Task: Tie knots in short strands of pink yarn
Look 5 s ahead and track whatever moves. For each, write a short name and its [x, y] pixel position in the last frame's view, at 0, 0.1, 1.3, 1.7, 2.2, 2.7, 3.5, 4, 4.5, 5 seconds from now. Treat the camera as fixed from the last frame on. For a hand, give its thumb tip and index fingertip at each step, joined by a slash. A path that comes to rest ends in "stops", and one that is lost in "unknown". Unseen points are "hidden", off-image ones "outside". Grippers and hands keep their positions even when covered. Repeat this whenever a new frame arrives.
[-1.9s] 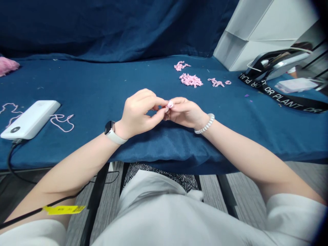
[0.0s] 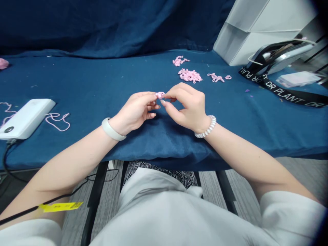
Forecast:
left hand: [162, 96]/[159, 100] [162, 97]/[160, 101] [160, 94]/[160, 99] [160, 92]/[158, 98] [158, 91]/[156, 98] [157, 89]/[155, 96] [152, 82]/[158, 93] [169, 96]/[164, 98] [165, 93]/[161, 98] [161, 87]/[162, 97]
right hand: [165, 102]/[163, 101] [165, 102]/[162, 101] [167, 100]/[164, 104] [171, 99]/[169, 103] [173, 98]/[172, 102] [171, 86]/[169, 96] [163, 98]/[165, 102] [165, 99]/[166, 101] [160, 105]/[165, 101] [165, 99]/[166, 103]

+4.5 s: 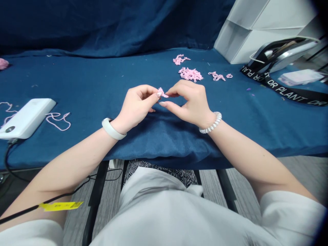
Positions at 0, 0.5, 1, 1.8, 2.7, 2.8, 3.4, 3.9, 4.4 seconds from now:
knotted pink yarn strand: [161, 92] [162, 92] [159, 96] [160, 93] [172, 87] [174, 83] hidden hidden hidden
left hand: [166, 92]/[161, 97] [161, 86]/[162, 95] [159, 91]/[158, 97] [159, 90]/[159, 94] [169, 114]/[169, 110] [171, 121]/[171, 115] [172, 127]/[173, 119] [173, 129]/[174, 118] [20, 79]/[9, 78]
right hand: [161, 104]/[166, 100] [166, 97]/[167, 102] [166, 99]/[166, 103] [159, 94]/[166, 102] [174, 88]/[173, 92] [176, 82]/[176, 87] unknown

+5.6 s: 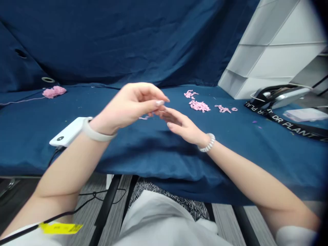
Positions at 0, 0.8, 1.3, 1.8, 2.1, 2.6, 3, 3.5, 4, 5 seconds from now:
loose pink yarn strand: [149, 115] [171, 120] [167, 119] [174, 124] [175, 122] [175, 111] [172, 110] [178, 120] [181, 121] [174, 113]
left hand: [164, 103]/[164, 100] [165, 113]/[165, 109] [153, 101]/[157, 103] [171, 122]/[169, 127] [170, 120]/[168, 124] [153, 103]/[156, 107] [149, 97]/[151, 100] [171, 120]/[167, 125] [173, 124]/[167, 129] [156, 101]/[158, 106]
right hand: [166, 126]/[159, 110] [170, 119]/[169, 124] [169, 125]/[171, 130] [176, 120]/[183, 126] [177, 120]/[184, 125] [202, 97]/[197, 116] [203, 94]/[196, 114] [206, 91]/[196, 111] [200, 96]/[209, 107] [188, 111]/[189, 118]

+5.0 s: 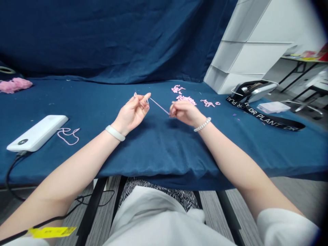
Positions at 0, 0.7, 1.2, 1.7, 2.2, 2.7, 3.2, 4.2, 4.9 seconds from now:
loose pink yarn strand: [160, 107] [164, 111] [159, 111] [156, 116] [155, 115] [159, 118] [158, 118] [161, 107] [168, 97]
left hand: [140, 94]/[143, 100] [158, 111]/[156, 118] [158, 109]/[159, 117] [156, 112]/[158, 117] [154, 104]/[154, 105] [159, 119]/[162, 122] [159, 117]/[157, 123] [147, 99]/[148, 103] [138, 93]/[137, 95]
right hand: [174, 104]/[175, 111] [175, 96]/[175, 103] [160, 113]/[161, 116] [159, 110]/[163, 118] [151, 124]/[156, 130] [157, 114]/[163, 125] [163, 108]/[164, 119] [177, 93]/[177, 91] [215, 73]/[218, 69]

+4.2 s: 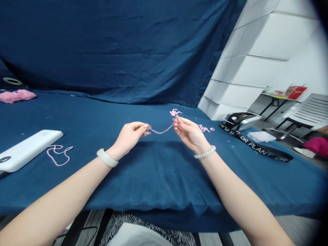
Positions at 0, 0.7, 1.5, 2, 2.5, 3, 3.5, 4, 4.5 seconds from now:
loose pink yarn strand: [162, 132] [169, 124] [157, 147] [158, 151] [158, 154] [159, 156] [157, 155] [158, 155] [162, 155]
left hand: [150, 124]/[150, 127] [142, 119]/[141, 120] [160, 136]/[160, 135] [163, 138]/[164, 136] [165, 140]/[165, 137] [166, 143]/[166, 141] [164, 139]/[163, 139] [163, 137]/[160, 138] [167, 142]/[164, 145]
right hand: [177, 121]/[178, 119] [210, 108]/[213, 105] [159, 141]/[161, 143] [162, 137]/[165, 144] [162, 138]/[168, 146] [162, 141]/[167, 145] [159, 138]/[162, 146] [161, 132]/[158, 137] [163, 139]/[160, 140]

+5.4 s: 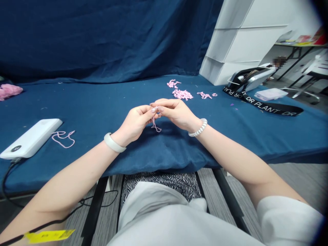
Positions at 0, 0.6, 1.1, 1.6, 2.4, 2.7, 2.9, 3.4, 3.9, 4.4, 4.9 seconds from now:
loose pink yarn strand: [155, 124] [156, 125] [157, 127] [155, 125] [158, 128] [155, 120] [153, 115] [145, 108] [152, 120] [155, 121] [154, 123]
left hand: [160, 109]/[158, 116] [162, 110]/[160, 114] [163, 111]/[161, 116] [161, 108]/[159, 114] [165, 118]/[161, 121] [155, 106]/[153, 107] [153, 102]/[150, 106] [139, 95]/[136, 98] [155, 105]/[151, 108] [161, 115]/[159, 118] [162, 117]/[159, 122]
right hand: [157, 108]/[152, 107] [157, 103]/[155, 107] [158, 105]/[162, 113] [160, 103]/[157, 109] [155, 109]/[161, 114] [151, 109]/[151, 105] [147, 117]/[148, 122] [151, 111]/[151, 118] [154, 114]/[164, 117] [158, 113]/[163, 115] [156, 113]/[161, 115]

